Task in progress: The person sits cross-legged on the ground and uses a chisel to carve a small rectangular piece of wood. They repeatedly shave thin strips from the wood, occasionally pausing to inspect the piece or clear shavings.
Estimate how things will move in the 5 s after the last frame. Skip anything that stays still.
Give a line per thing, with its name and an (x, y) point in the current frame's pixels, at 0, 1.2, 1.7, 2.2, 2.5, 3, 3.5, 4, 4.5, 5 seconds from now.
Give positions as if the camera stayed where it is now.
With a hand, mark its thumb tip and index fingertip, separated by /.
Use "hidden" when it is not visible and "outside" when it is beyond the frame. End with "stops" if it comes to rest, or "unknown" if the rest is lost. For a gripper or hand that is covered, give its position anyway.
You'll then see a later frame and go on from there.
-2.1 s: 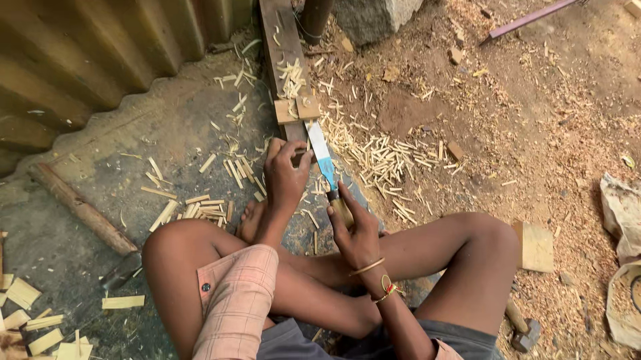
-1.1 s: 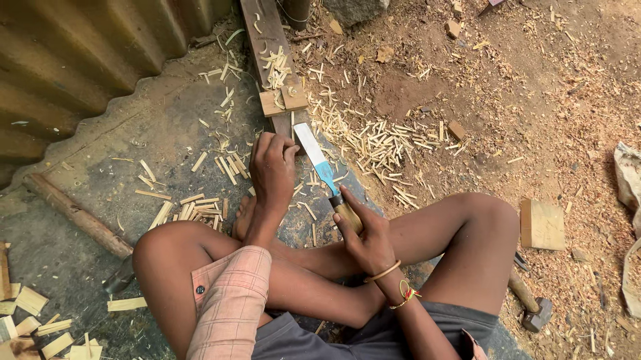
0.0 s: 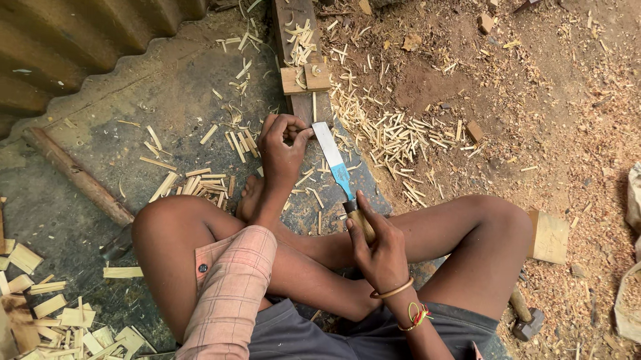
chisel with blue blade and wooden handle: (343, 180) (329, 164) (331, 147) (348, 179) (343, 183) (334, 169) (345, 161) (343, 174) stops
right hand: (349, 222)/(359, 191) (333, 205)/(346, 178) (337, 181)/(345, 153) (355, 222)/(368, 192) (352, 224)/(362, 195) (340, 205)/(353, 179) (349, 207)/(363, 177) (352, 215)/(363, 186) stops

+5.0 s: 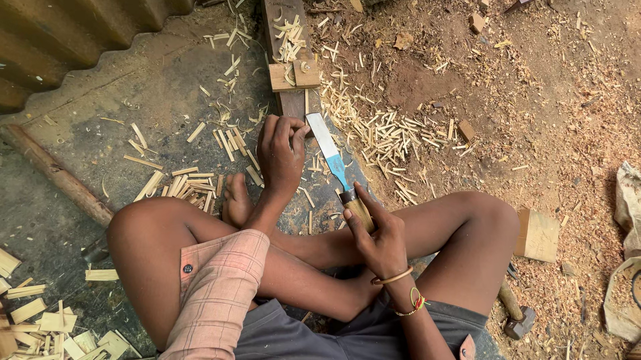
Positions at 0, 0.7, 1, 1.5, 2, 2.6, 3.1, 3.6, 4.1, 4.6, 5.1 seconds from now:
chisel with blue blade and wooden handle: (339, 170) (341, 149) (348, 160) (344, 176) (329, 151) (345, 166) (341, 165) (341, 174) (331, 158) (323, 150) (363, 187)
left hand: (304, 128)/(297, 127) (306, 134)/(294, 133) (303, 129)/(303, 118) (306, 131)/(294, 126) (308, 132)/(298, 128) (306, 136)/(303, 128) (306, 130)/(303, 128) (307, 131)/(296, 130) (309, 130)/(296, 131) (306, 130)/(297, 126) (310, 141)/(307, 127)
right hand: (348, 214)/(358, 184) (349, 187)/(359, 161) (356, 200)/(367, 172) (356, 217)/(364, 186) (336, 188)/(347, 162) (354, 205)/(364, 179) (350, 208)/(359, 181) (353, 217)/(362, 187) (338, 200)/(349, 172) (324, 187)/(337, 159) (368, 235)/(381, 208)

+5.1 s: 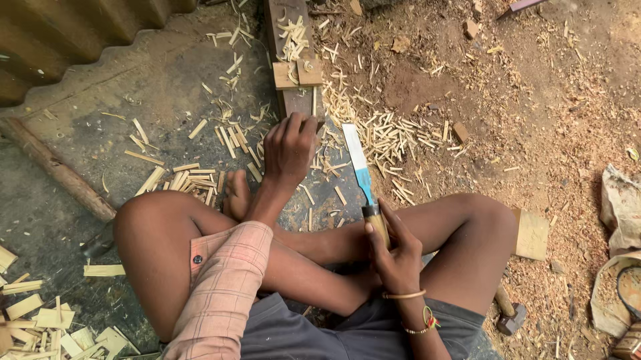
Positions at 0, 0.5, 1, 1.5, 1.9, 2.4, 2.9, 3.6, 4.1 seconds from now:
chisel with blue blade and wooden handle: (365, 184) (359, 182) (353, 179) (353, 178) (354, 176) (344, 172) (348, 174) (339, 149) (355, 142)
thin pale wooden stick: (314, 102) (315, 101) (312, 105) (317, 101) (308, 101) (313, 103) (317, 103) (316, 109) (331, 105)
left hand: (314, 138)/(312, 124) (305, 124)/(302, 123) (302, 128)/(302, 125) (307, 128)/(306, 122) (305, 121)/(302, 118) (310, 123)/(299, 120) (301, 124)/(300, 119) (308, 122)/(301, 116) (320, 119)/(316, 112)
right hand: (370, 230)/(382, 205) (364, 223)/(374, 196) (360, 218)/(370, 191) (360, 217)/(371, 190) (362, 219)/(371, 191) (353, 213)/(363, 184) (358, 215)/(368, 186) (345, 188)/(357, 163) (357, 177)/(368, 155)

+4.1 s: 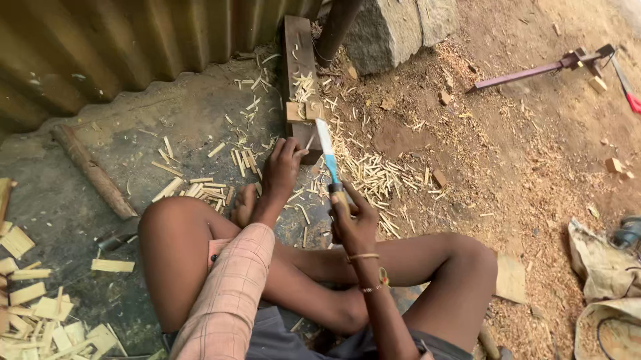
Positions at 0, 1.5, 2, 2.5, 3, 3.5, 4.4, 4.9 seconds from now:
chisel with blue blade and wooden handle: (332, 170) (354, 189) (351, 177) (352, 183) (347, 183) stops
thin pale wooden stick: (309, 142) (428, 187) (484, 270) (506, 338) (484, 288) (455, 257) (442, 228) (459, 208)
left hand: (301, 154)/(297, 149) (386, 188)/(380, 179) (419, 278)/(417, 265) (438, 331)/(431, 308) (417, 295)/(406, 278) (411, 286)/(403, 271) (412, 274)/(402, 265) (429, 258)/(413, 251)
right hand: (334, 200)/(344, 181) (353, 216)/(359, 197) (360, 225)/(368, 206) (355, 214)/(369, 194) (359, 222)/(370, 199) (364, 224)/(364, 198) (351, 217)/(362, 195) (348, 215)/(360, 194)

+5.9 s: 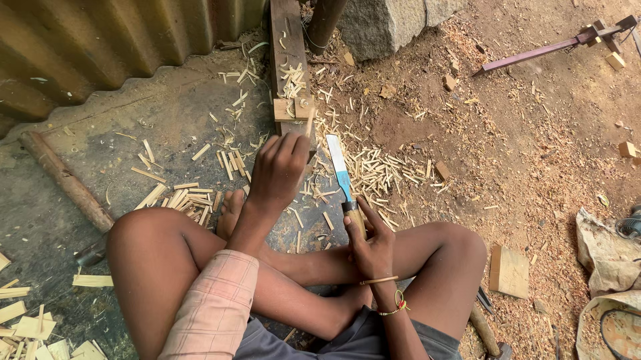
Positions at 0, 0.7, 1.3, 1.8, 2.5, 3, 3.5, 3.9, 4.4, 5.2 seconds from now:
chisel with blue blade and wooden handle: (345, 185) (325, 195) (319, 194) (330, 177) (317, 196) (315, 198) (309, 182) (313, 182) (332, 188) (308, 198)
thin pale wooden stick: (309, 123) (296, 137) (295, 138) (293, 141) (291, 138) (292, 138) (294, 142) (299, 151) (299, 144) (293, 139)
left hand: (308, 161)/(304, 146) (294, 159)/(286, 157) (289, 159)/(283, 156) (288, 161)/(288, 155) (287, 158)/(285, 155) (286, 156)/(281, 156) (288, 156)/(282, 159) (291, 160)/(286, 160) (295, 165)/(295, 152) (284, 159)/(283, 158)
right hand: (347, 219)/(359, 197) (334, 231)/(342, 204) (327, 231)/(337, 207) (334, 218)/(344, 195) (327, 233)/(335, 209) (322, 234)/(331, 211) (313, 218)/(324, 198) (314, 215)/(326, 192) (331, 226)/(344, 202) (313, 236)/(325, 211)

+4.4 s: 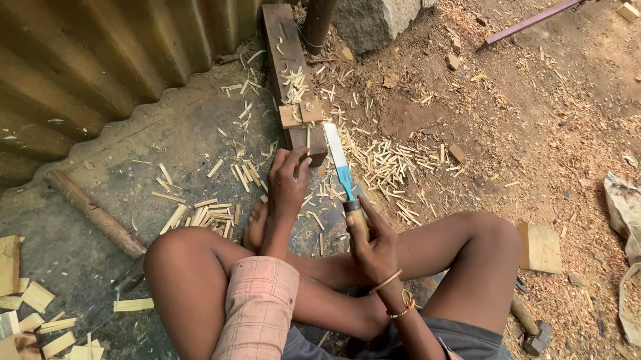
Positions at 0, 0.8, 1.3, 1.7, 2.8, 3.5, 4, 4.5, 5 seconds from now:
chisel with blue blade and wooden handle: (346, 180) (324, 193) (325, 197) (322, 196) (320, 198) (312, 188) (317, 172) (344, 198) (351, 206)
thin pale wooden stick: (309, 141) (301, 137) (295, 137) (295, 139) (287, 140) (288, 135) (290, 143) (316, 135) (420, 156)
left hand: (307, 162)/(305, 150) (296, 157)/(295, 156) (296, 161)/(291, 156) (294, 161)/(292, 162) (289, 159)/(286, 160) (291, 160)/(287, 160) (294, 160)/(290, 162) (306, 140)/(301, 138) (391, 163)/(388, 156)
right hand: (349, 218)/(359, 193) (333, 229)/(341, 203) (335, 233)/(343, 208) (333, 232)/(341, 207) (334, 235)/(341, 209) (321, 223)/(330, 199) (323, 206)/(334, 184) (354, 233)/(360, 211) (350, 227)/(357, 205)

